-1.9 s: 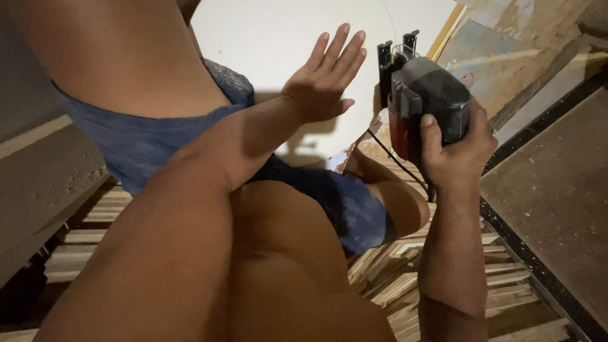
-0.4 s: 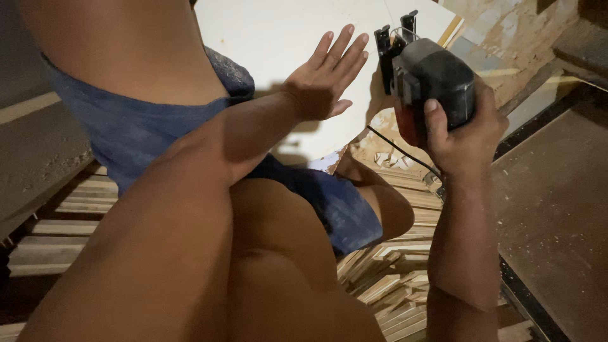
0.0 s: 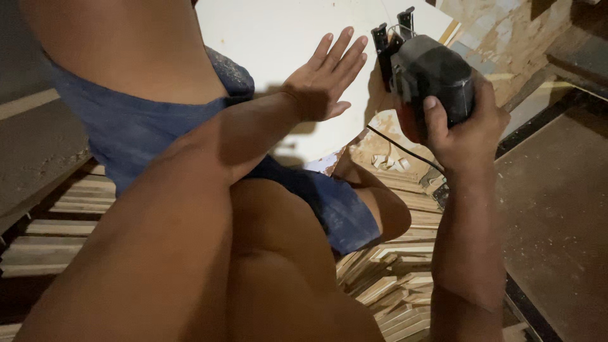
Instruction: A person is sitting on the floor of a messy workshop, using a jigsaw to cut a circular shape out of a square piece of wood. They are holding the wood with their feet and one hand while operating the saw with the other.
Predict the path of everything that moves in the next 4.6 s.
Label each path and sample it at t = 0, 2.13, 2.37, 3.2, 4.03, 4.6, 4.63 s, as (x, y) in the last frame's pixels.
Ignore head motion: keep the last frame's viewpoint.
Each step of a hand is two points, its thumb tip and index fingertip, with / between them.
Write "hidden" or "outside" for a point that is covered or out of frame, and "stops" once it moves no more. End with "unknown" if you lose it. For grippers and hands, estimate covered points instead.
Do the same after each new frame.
black and red jigsaw: (426, 85) (380, 167) (381, 166) (386, 165) (391, 159) (395, 156) (394, 155)
white round wooden board: (296, 52) (295, 81) (291, 77) (292, 77) (294, 72) (296, 68) (298, 67)
left hand: (345, 106)/(366, 55) (369, 110)/(392, 39) (370, 109)/(392, 40) (372, 106)/(390, 50) (376, 102)/(388, 46) stops
right hand: (434, 101)/(464, 75) (385, 179)/(411, 168) (386, 178)/(413, 170) (389, 178)/(414, 169) (394, 173)/(420, 163) stops

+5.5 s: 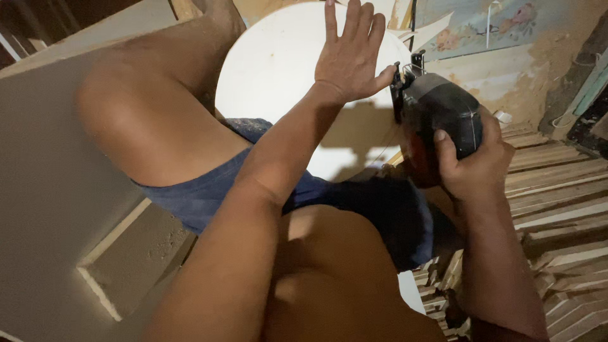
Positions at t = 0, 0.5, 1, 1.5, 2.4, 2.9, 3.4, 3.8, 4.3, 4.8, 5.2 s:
black and red jigsaw: (437, 119) (438, 113) (438, 108) (440, 99) (439, 89) (438, 85) (441, 75) (435, 69) (437, 62) (434, 57) (434, 56)
left hand: (395, 68)/(376, 16) (395, 63)/(376, 17) (392, 59)/(376, 16) (392, 55)/(378, 9) (388, 48)/(383, 5) (386, 46)/(383, 5) (388, 34)/outside (387, 30)/outside unknown
right hand: (443, 134)/(478, 108) (444, 128)/(472, 102) (444, 123)/(473, 96) (445, 118)/(475, 89) (445, 109)/(476, 75) (445, 103)/(477, 68) (453, 90)/(484, 54) (449, 88)/(476, 46) (449, 79)/(477, 37) (449, 74)/(475, 30) (450, 68)/(477, 22)

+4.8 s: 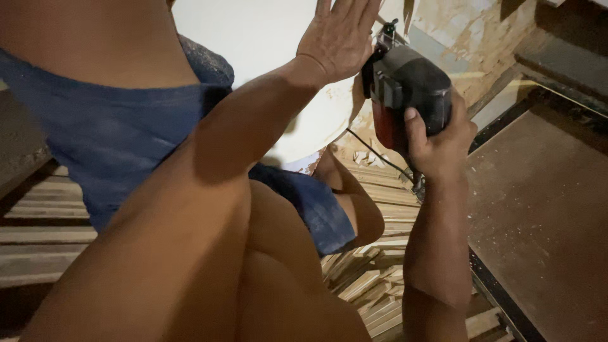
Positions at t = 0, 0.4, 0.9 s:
black and red jigsaw: (407, 91) (408, 91) (411, 162)
white round wooden board: (268, 61) (276, 57) (298, 59)
left hand: (370, 39)/outside (368, 20)/outside outside
right hand: (413, 111)/(442, 86) (416, 106)/(445, 81) (424, 174)/(435, 170)

